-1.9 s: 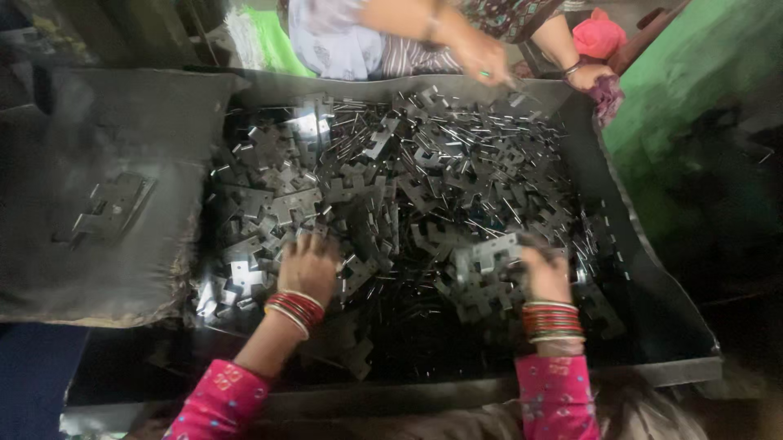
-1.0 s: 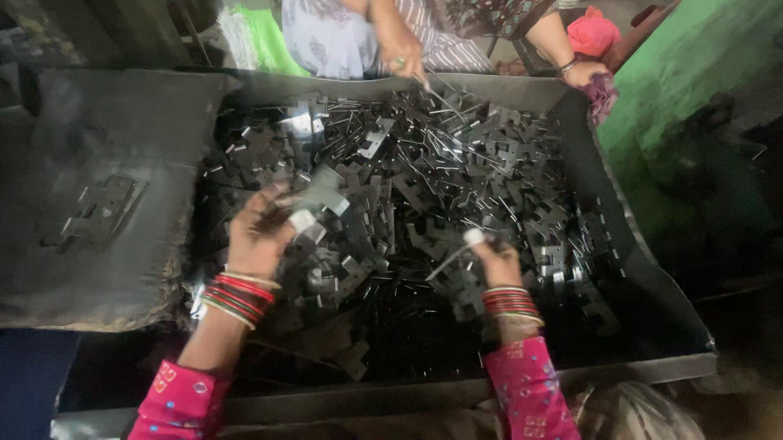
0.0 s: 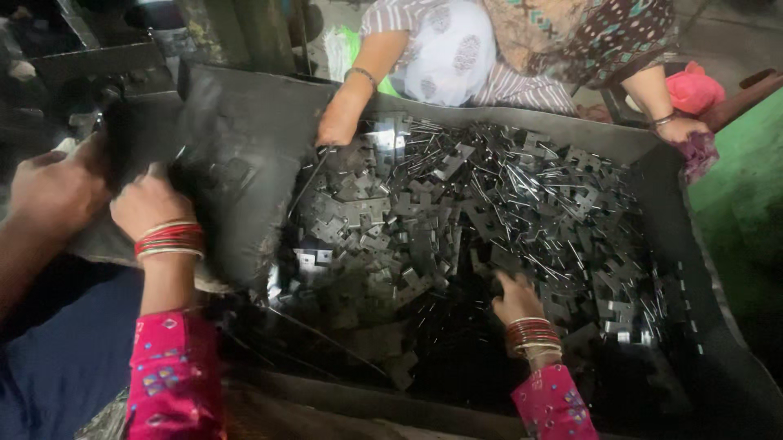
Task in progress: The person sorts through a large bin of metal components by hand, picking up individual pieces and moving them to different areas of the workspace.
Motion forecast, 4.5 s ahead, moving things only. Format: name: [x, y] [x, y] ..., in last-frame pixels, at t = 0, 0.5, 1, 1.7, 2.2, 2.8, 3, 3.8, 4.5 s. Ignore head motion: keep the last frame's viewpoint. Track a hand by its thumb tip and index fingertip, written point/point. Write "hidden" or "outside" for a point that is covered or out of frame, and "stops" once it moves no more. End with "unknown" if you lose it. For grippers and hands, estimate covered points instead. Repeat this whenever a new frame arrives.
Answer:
notched metal hinge plate: [184, 171] [220, 186] [220, 186] [220, 186] [220, 186] hidden hidden hidden hidden
notched metal hinge plate: [171, 169] [200, 187] [200, 187] [200, 187] [200, 187] hidden hidden hidden hidden
notched metal hinge plate: [502, 265] [532, 280] [506, 301] [492, 307] [325, 168] [194, 148] [223, 186] hidden hidden
notched metal hinge plate: hidden hidden [419, 252] [437, 262] [318, 172] [184, 145] [202, 189] hidden hidden
notched metal hinge plate: hidden hidden hidden hidden hidden hidden [564, 314] [511, 328] [502, 322]
notched metal hinge plate: hidden hidden hidden hidden hidden hidden hidden [392, 252] [431, 271]
left hand: [170, 185]/[166, 182] [387, 258]/[384, 257] [430, 273]/[425, 261] [433, 278]/[431, 250] [318, 202]/[319, 188] [196, 149]/[183, 131] [365, 243]/[364, 242] [397, 262]/[394, 246] [429, 265]/[428, 244]
right hand: [497, 300]/[498, 271] [571, 275]/[568, 268] [488, 294]/[513, 300] [507, 289]/[491, 285] [548, 329]/[567, 333] [547, 341]/[567, 335] [543, 321]/[549, 304] [483, 333]/[502, 328] [525, 304]/[512, 300]

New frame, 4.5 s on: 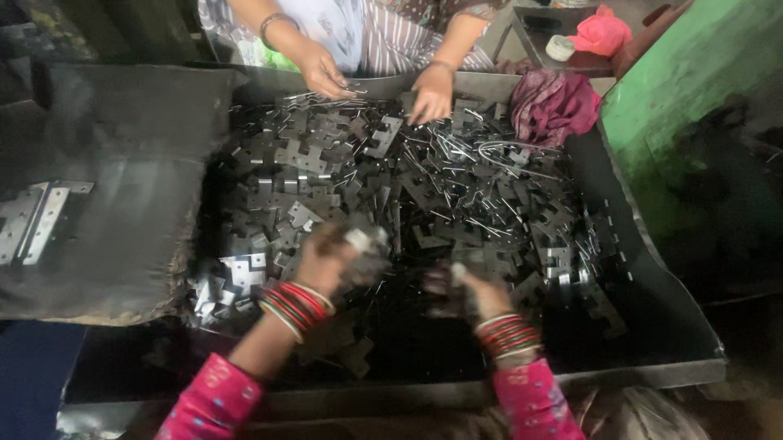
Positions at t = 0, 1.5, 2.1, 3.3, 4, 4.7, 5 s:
notched metal hinge plate: hidden [525, 276] [526, 271] [387, 255] [100, 215] stops
notched metal hinge plate: hidden [329, 244] [309, 236] [379, 257] [74, 220] stops
notched metal hinge plate: hidden hidden hidden hidden [452, 286] [458, 271] [424, 292]
left hand: [359, 247]/[357, 225] [342, 283]/[339, 275] [334, 235]/[337, 221] [376, 272]/[381, 253] [286, 243]/[283, 249] [349, 314]/[345, 313] [352, 311]/[351, 310]
right hand: [463, 267]/[452, 265] [565, 249]/[539, 250] [561, 248]/[529, 254] [422, 284]/[415, 278] [439, 288]/[439, 270] [441, 279]/[452, 276] [408, 305]/[426, 286]

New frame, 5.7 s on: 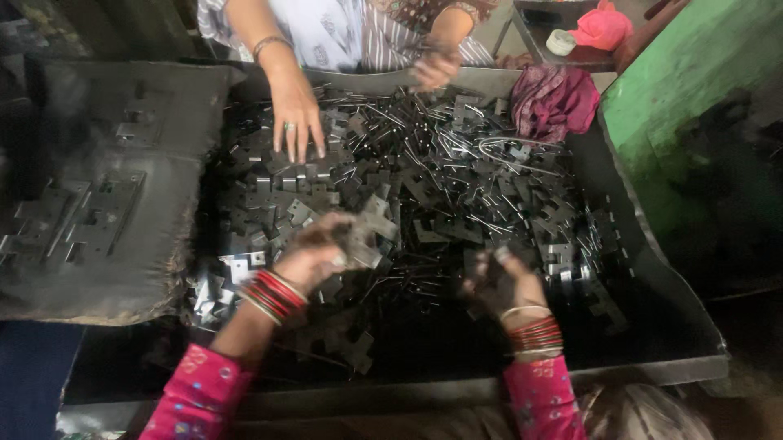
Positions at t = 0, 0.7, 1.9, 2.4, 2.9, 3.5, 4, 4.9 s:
notched metal hinge plate: [489, 284] [380, 234] [57, 195] [75, 225] hidden hidden hidden hidden
notched metal hinge plate: [367, 232] [369, 227] [39, 197] [41, 231] hidden hidden hidden hidden
notched metal hinge plate: hidden hidden hidden hidden [453, 297] [470, 297] [400, 300] [122, 201]
notched metal hinge plate: hidden hidden hidden hidden hidden [368, 256] [393, 299] [109, 204]
left hand: [346, 256]/[359, 220] [353, 237]/[346, 218] [40, 200]/[39, 191] [240, 230]/[245, 218] [373, 337]/[375, 325] [354, 267]/[349, 235] [400, 313]/[398, 283] [178, 204]/[141, 175]
right hand: [502, 246]/[488, 251] [479, 311]/[488, 280] [431, 321]/[441, 304] [437, 318]/[452, 298] [437, 310]/[445, 296] [483, 270]/[475, 271] [419, 295]/[409, 283] [464, 295]/[473, 287]

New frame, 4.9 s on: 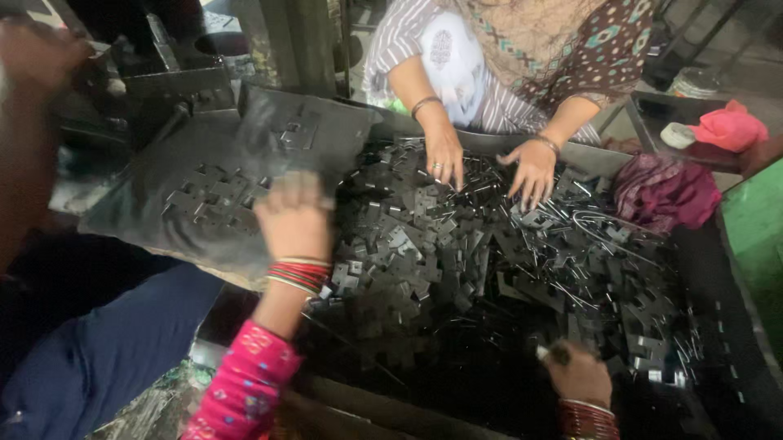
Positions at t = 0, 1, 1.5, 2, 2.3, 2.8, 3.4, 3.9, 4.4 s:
notched metal hinge plate: [279, 196] [260, 208] [260, 208] [260, 208] [260, 208] [260, 208] hidden hidden hidden
notched metal hinge plate: [269, 196] [245, 206] [245, 206] [245, 206] [245, 206] [245, 206] hidden hidden hidden
notched metal hinge plate: hidden [477, 353] [572, 332] [486, 336] [456, 325] [454, 323] [459, 326] [414, 267] [264, 169]
notched metal hinge plate: hidden hidden [417, 329] [469, 337] [446, 319] [442, 323] [449, 327] [406, 267] [256, 172]
notched metal hinge plate: hidden hidden hidden hidden hidden hidden [534, 324] [503, 349] [561, 342]
left hand: [325, 205]/[308, 178] [420, 335]/[412, 324] [418, 323]/[418, 319] [479, 351]/[468, 326] [445, 326]/[449, 313] [441, 323]/[449, 302] [444, 332]/[459, 312] [408, 286]/[423, 254] [260, 184]/[260, 172]
right hand: [544, 355]/[555, 350] [479, 355]/[481, 343] [551, 332]/[553, 319] [504, 334]/[494, 329] [513, 347]/[509, 329] [546, 359]/[561, 350] [524, 335]/[525, 318] [490, 354]/[498, 337] [538, 347]/[542, 337]

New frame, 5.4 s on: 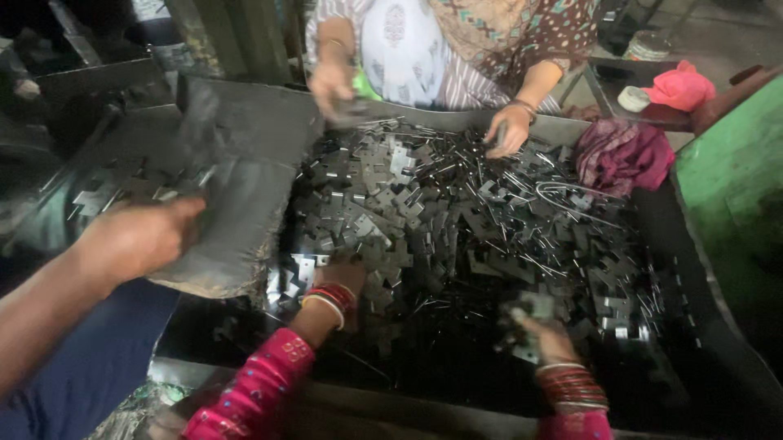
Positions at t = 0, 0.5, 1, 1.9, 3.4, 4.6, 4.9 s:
notched metal hinge plate: [529, 320] [491, 327] [522, 301] [190, 199] hidden hidden hidden
notched metal hinge plate: hidden [403, 288] [425, 285] [179, 200] hidden hidden hidden
notched metal hinge plate: hidden hidden hidden [556, 290] [491, 316] [213, 211] [213, 211]
notched metal hinge plate: hidden hidden hidden hidden [410, 283] [195, 211] [195, 211]
left hand: [355, 285]/[353, 278] [405, 279]/[407, 266] [415, 291]/[412, 273] [232, 195]/[207, 170] [407, 295]/[402, 271] [291, 210]/[270, 179] [367, 289]/[364, 292]
right hand: [520, 309]/[516, 306] [485, 306]/[472, 306] [506, 296]/[515, 285] [548, 285]/[550, 276] [488, 327]/[480, 291] [549, 310]/[569, 297] [543, 312]/[544, 300]

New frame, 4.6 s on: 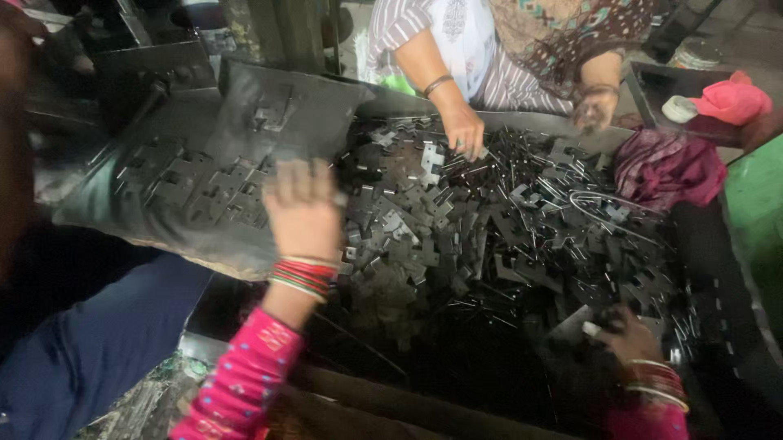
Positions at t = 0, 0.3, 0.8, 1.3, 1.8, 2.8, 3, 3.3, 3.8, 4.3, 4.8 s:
notched metal hinge plate: [606, 323] [607, 322] [671, 344] [550, 322] [602, 338] [264, 191] [281, 199] hidden hidden hidden hidden
notched metal hinge plate: hidden hidden [409, 260] [443, 272] [428, 266] [252, 191] [264, 199] hidden hidden hidden hidden
notched metal hinge plate: hidden hidden hidden hidden hidden hidden [568, 329] [674, 320] [513, 305] [593, 310] [488, 305]
notched metal hinge plate: hidden hidden hidden hidden hidden hidden hidden hidden [404, 252] [394, 242] [466, 281]
left hand: [338, 200]/[321, 168] [401, 285]/[398, 287] [419, 285]/[417, 275] [424, 253]/[428, 247] [434, 258]/[439, 251] [296, 188]/[274, 166] [385, 229]/[374, 212] [392, 265]/[387, 265] [405, 263]/[404, 250] [402, 248]/[408, 231] [452, 297]/[455, 275]
right hand: [586, 326]/[609, 314] [583, 327]/[584, 315] [748, 352]/[688, 311] [532, 322]/[540, 315] [614, 308]/[602, 301] [547, 338]/[552, 335] [556, 337]/[560, 326] [741, 344]/[679, 301] [491, 310]/[503, 294] [578, 297]/[577, 295] [488, 316]/[482, 296]

